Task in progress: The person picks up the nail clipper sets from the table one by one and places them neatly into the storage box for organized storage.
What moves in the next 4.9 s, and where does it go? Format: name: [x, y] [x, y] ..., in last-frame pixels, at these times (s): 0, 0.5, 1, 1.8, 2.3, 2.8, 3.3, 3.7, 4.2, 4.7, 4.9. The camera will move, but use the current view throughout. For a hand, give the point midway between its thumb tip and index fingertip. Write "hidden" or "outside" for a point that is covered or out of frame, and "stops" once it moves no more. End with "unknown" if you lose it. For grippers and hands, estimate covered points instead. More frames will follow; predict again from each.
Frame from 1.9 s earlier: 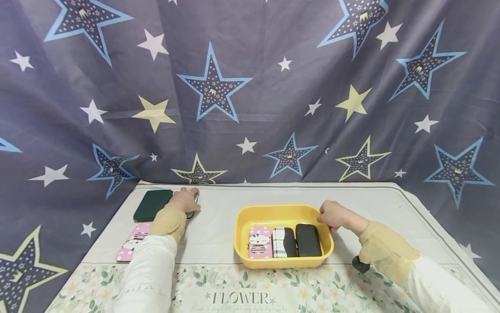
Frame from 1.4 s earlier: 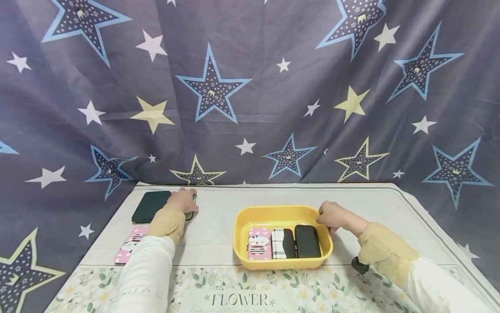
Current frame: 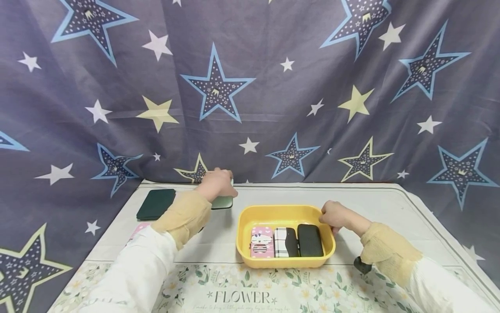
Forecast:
mint green nail clipper case: [223, 200] [256, 210] [288, 231] [310, 247] [311, 242] stops
left hand: [224, 186] [261, 195] [291, 218] [308, 235] [298, 238] unknown

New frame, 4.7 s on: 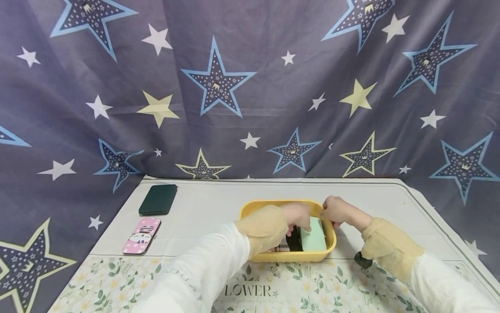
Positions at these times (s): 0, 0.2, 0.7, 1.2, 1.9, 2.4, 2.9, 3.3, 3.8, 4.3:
pink cartoon nail clipper case: [142, 237] [142, 237] [142, 237] [142, 237] [146, 234] [145, 236] [142, 236] [142, 236] [147, 231] [176, 214]
left hand: [296, 227] [294, 215] [258, 190] [187, 196] [135, 221] [138, 228] [135, 231] [133, 231] [140, 228] [170, 209]

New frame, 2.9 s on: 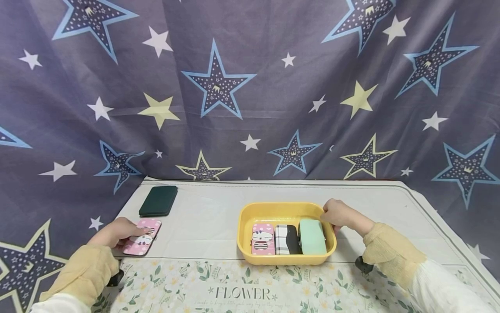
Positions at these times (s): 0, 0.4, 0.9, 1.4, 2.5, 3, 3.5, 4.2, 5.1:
pink cartoon nail clipper case: [142, 237] [142, 237] [147, 232] [176, 215] [266, 203] [284, 224] [289, 233] stops
left hand: [135, 232] [133, 233] [140, 229] [170, 210] [257, 192] [272, 214] [276, 223] [273, 227] [266, 219]

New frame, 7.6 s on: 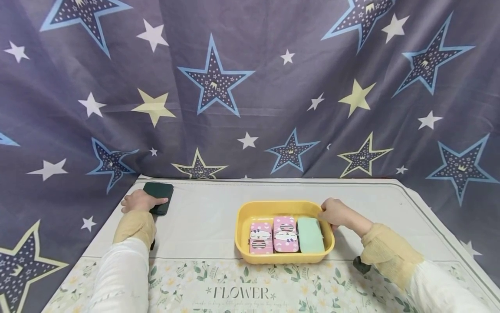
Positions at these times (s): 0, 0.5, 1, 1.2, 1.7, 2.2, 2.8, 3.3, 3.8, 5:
dark green nail clipper case: [158, 197] [157, 198] [156, 199] [155, 199] [158, 195] [183, 184] [228, 198] [252, 220] [258, 226] [259, 229]
left hand: [145, 198] [144, 198] [135, 197] [134, 197] [142, 194] [170, 183] [213, 197] [235, 215] [241, 215] [239, 218]

